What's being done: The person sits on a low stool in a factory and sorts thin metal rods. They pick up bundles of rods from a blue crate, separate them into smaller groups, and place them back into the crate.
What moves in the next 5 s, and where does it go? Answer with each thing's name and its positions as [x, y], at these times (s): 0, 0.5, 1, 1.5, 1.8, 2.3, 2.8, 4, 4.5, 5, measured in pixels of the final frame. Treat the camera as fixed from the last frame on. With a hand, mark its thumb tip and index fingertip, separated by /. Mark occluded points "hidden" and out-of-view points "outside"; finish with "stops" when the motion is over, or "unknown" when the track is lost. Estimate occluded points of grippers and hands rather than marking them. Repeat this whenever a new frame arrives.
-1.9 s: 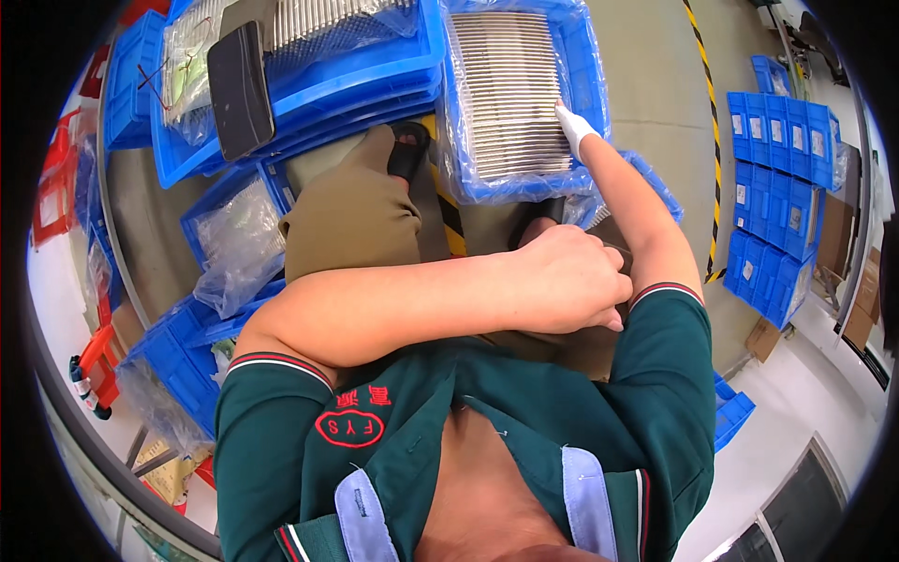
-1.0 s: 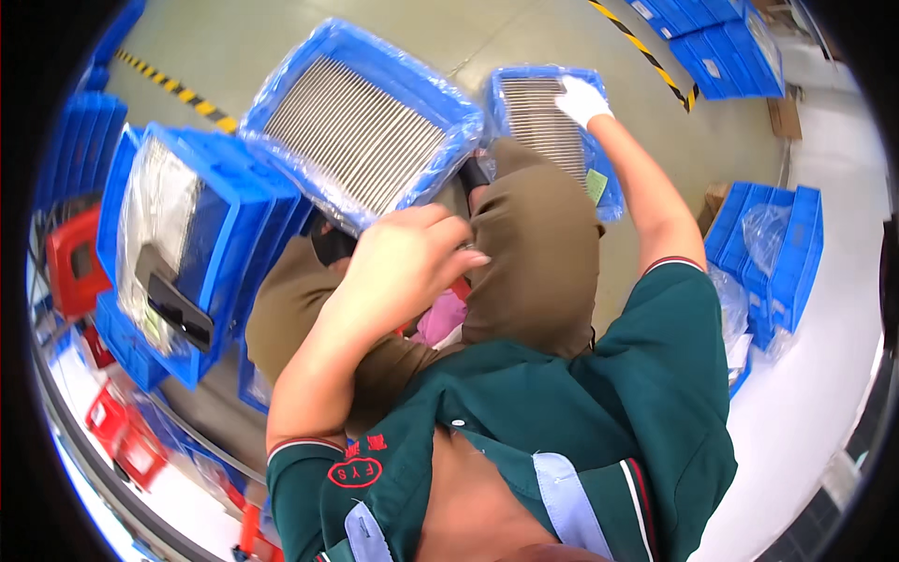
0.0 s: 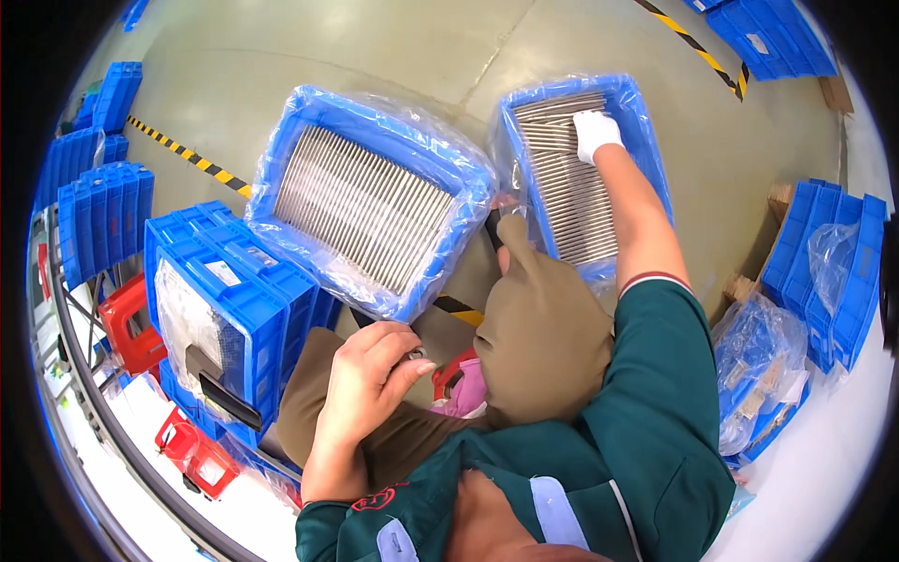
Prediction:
bundle of thin metal rods: [565, 112] [563, 181] [530, 168] [310, 120] [252, 275] [252, 301] [243, 286] [263, 254] [254, 213] [306, 111]
left hand: [425, 364]/[416, 346] [428, 380]/[412, 364] [405, 364]/[394, 338] [223, 335]/[257, 321] [164, 332]/[193, 311] [168, 308]/[193, 295] [207, 312]/[235, 294] [275, 293]/[309, 287] [315, 302]/[350, 313] [275, 318]/[309, 320]
right hand: [587, 134]/[582, 128] [584, 206]/[584, 203] [580, 212]/[587, 215] [377, 204]/[421, 189] [291, 296]/[322, 302] [300, 293]/[320, 290] [291, 299]/[305, 293] [294, 289]/[298, 282] [266, 235]/[292, 235] [296, 155]/[329, 166]

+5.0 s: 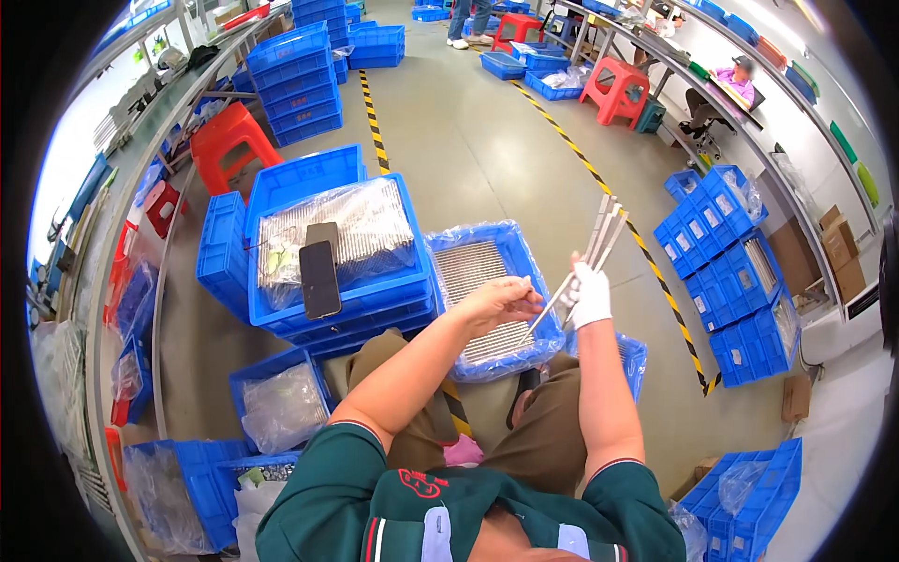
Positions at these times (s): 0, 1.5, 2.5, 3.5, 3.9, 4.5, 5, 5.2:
bundle of thin metal rods: [594, 250] [511, 270] [524, 277] [604, 272] [522, 281] [509, 277] stops
left hand: [526, 281]/[532, 297] [458, 227]/[473, 238] [515, 269]/[513, 285] [530, 299]/[519, 320] [532, 308]/[529, 326] [458, 228]/[470, 244] stops
right hand: [574, 255]/[577, 269] [516, 292]/[516, 295] [528, 275]/[533, 273] [606, 249]/[602, 256] [517, 276]/[520, 280] [522, 291]/[521, 292] stops

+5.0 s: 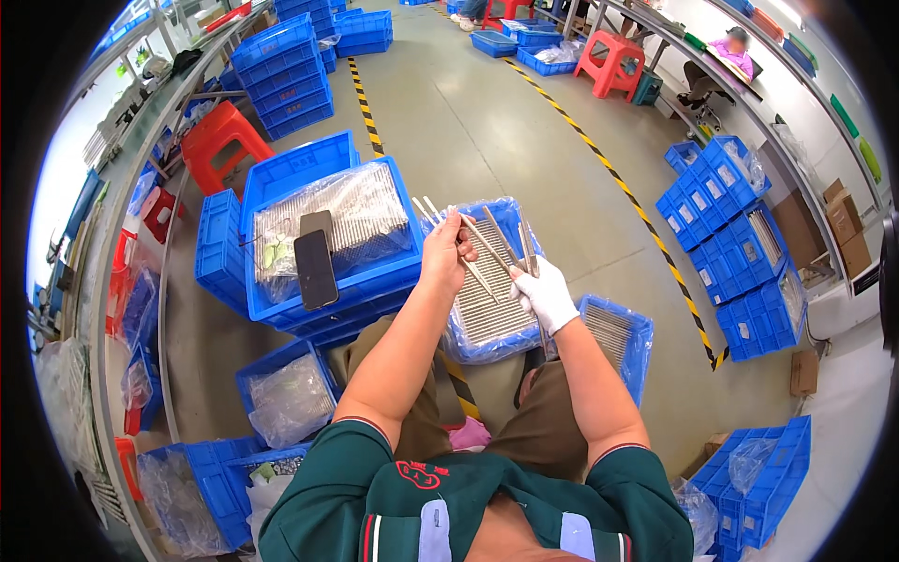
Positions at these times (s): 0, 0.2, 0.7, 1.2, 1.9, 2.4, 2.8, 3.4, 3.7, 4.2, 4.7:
bundle of thin metal rods: [503, 256] [500, 251] [508, 253] [515, 257] [556, 269] [506, 269] [484, 261] [502, 271] [508, 274] [520, 292] [521, 291]
left hand: [452, 209]/[468, 221] [452, 210]/[467, 222] [498, 231]/[505, 245] [515, 247]/[519, 263] [525, 275]/[524, 293] [510, 255]/[515, 270] [458, 216]/[470, 229] [507, 244]/[513, 255] [516, 250]/[525, 256] [534, 271]/[528, 288] [521, 272]/[520, 288]
right hand: [513, 269]/[514, 274] [516, 269]/[518, 272] [517, 262]/[519, 265] [521, 259]/[526, 262] [594, 220]/[592, 232] [512, 247]/[511, 260] [519, 264]/[516, 267] [519, 256]/[520, 245] [522, 256]/[516, 251] [530, 236]/[530, 252] [578, 222]/[575, 238]

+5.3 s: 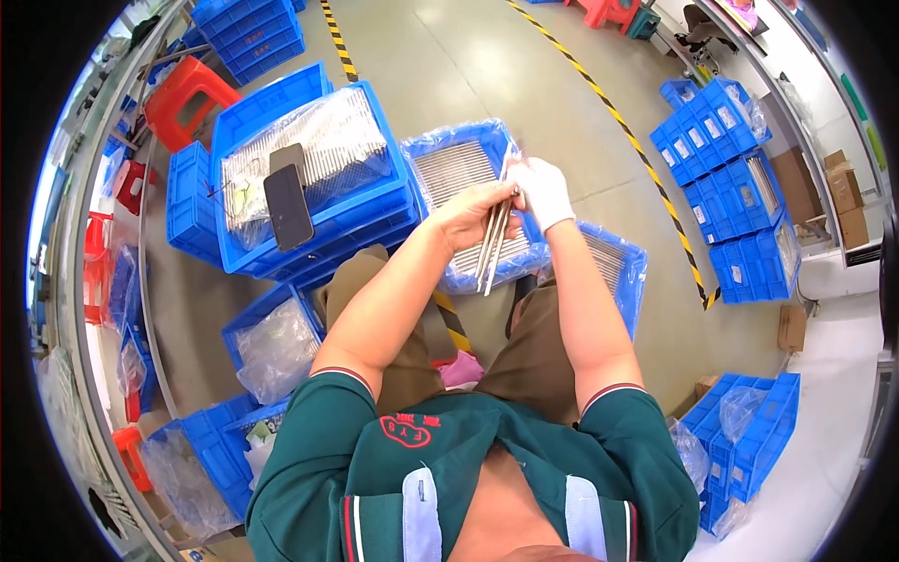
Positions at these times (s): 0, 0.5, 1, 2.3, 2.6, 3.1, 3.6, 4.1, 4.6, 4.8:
bundle of thin metal rods: [499, 222] [476, 195] [444, 179] [510, 225] [498, 240] [494, 220] [446, 177] [445, 174] [454, 176] [471, 186]
left hand: [507, 183]/[516, 203] [475, 151]/[481, 171] [429, 129]/[443, 140] [533, 198]/[529, 215] [524, 212]/[516, 229] [505, 182]/[511, 202] [431, 126]/[446, 138] [428, 125]/[445, 134] [449, 130]/[463, 145] [476, 146]/[488, 158]
right hand: [510, 161]/[510, 178] [527, 149]/[518, 152] [499, 196]/[492, 201] [531, 153]/[531, 170] [612, 145]/[605, 158] [501, 168]/[504, 186] [527, 188]/[513, 173] [513, 201]/[501, 185] [511, 196]/[500, 181] [508, 187]/[505, 181]

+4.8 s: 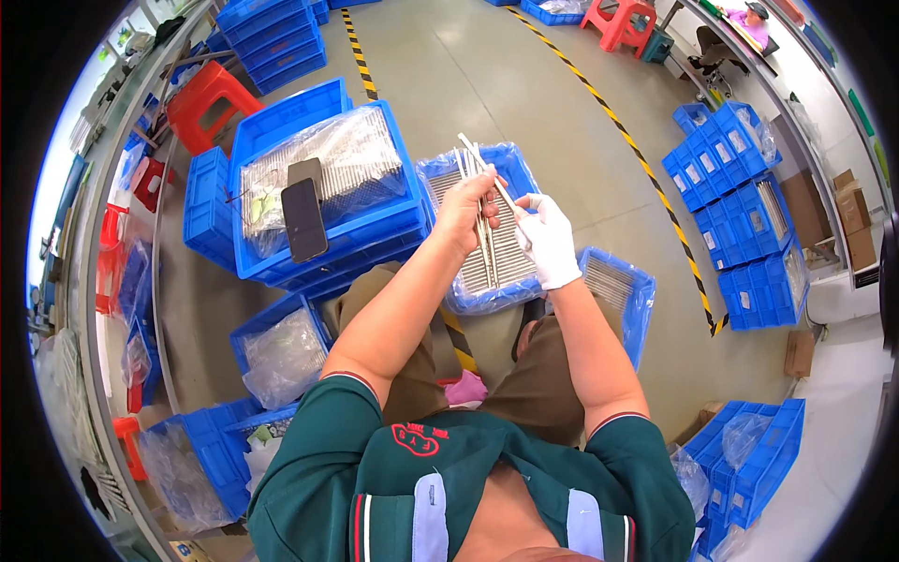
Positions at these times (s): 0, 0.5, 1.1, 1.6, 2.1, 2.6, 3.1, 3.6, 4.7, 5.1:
bundle of thin metal rods: [482, 208] [503, 228] [517, 270] [507, 237] [496, 214] [499, 200] [510, 223] [479, 209] [490, 194] [490, 194]
small metal ring gauge: hidden hidden hidden hidden hidden hidden [450, 175] [442, 186] [434, 191] [436, 192]
left hand: [488, 169]/[499, 182] [519, 198]/[522, 210] [542, 241]/[533, 257] [511, 201]/[519, 213] [503, 178]/[508, 192] [520, 191]/[523, 196] [442, 161]/[452, 177] [433, 169]/[445, 186] [427, 178]/[435, 192] [432, 179]/[438, 193]
right hand: [518, 211]/[515, 204] [528, 195]/[523, 206] [606, 163]/[598, 176] [531, 195]/[530, 213] [527, 195]/[510, 209] [531, 226]/[535, 244] [546, 244]/[554, 239] [500, 251]/[501, 237] [468, 230]/[471, 233] [498, 211]/[505, 214]

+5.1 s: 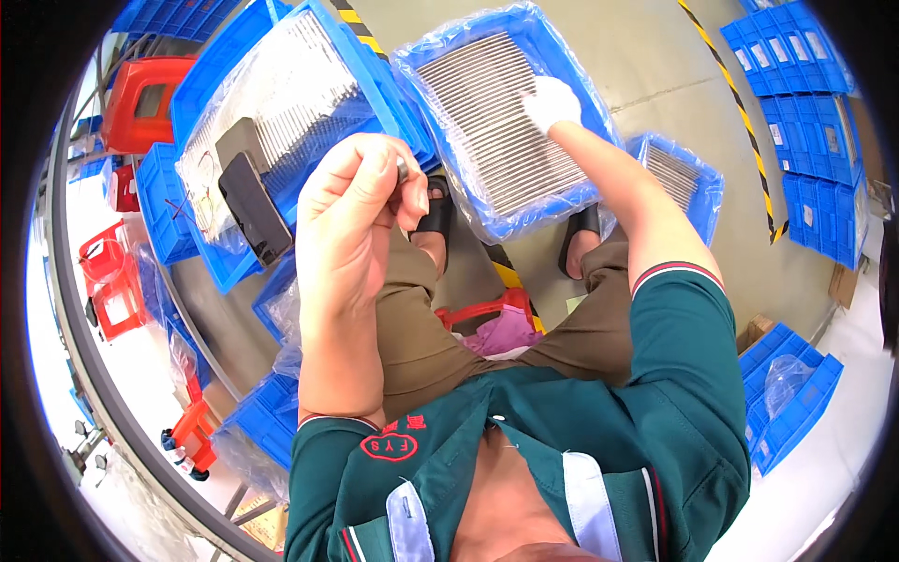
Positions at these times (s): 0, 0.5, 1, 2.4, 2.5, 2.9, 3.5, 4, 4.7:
bundle of thin metal rods: hidden hidden hidden [660, 163] [660, 163] [650, 194] [653, 234] [658, 239] hidden
small metal ring gauge: [399, 169] [418, 163] [471, 156] [536, 167] [534, 171] [534, 168] [527, 172] [522, 165] hidden
left hand: [382, 148]/[404, 166] [393, 139]/[421, 161] [460, 129]/[481, 143] [532, 147]/[538, 159] [530, 149]/[536, 161] [530, 147]/[536, 159] [522, 156]/[531, 165] [519, 147]/[528, 155] [514, 127]/[524, 137]
right hand: [524, 94]/[534, 94] [539, 85]/[540, 103] [627, 88]/[633, 85] [677, 182]/[677, 170] [677, 181]/[676, 172] [662, 207]/[660, 204] [661, 251]/[659, 250] [667, 247]/[667, 245] [648, 259]/[645, 264]

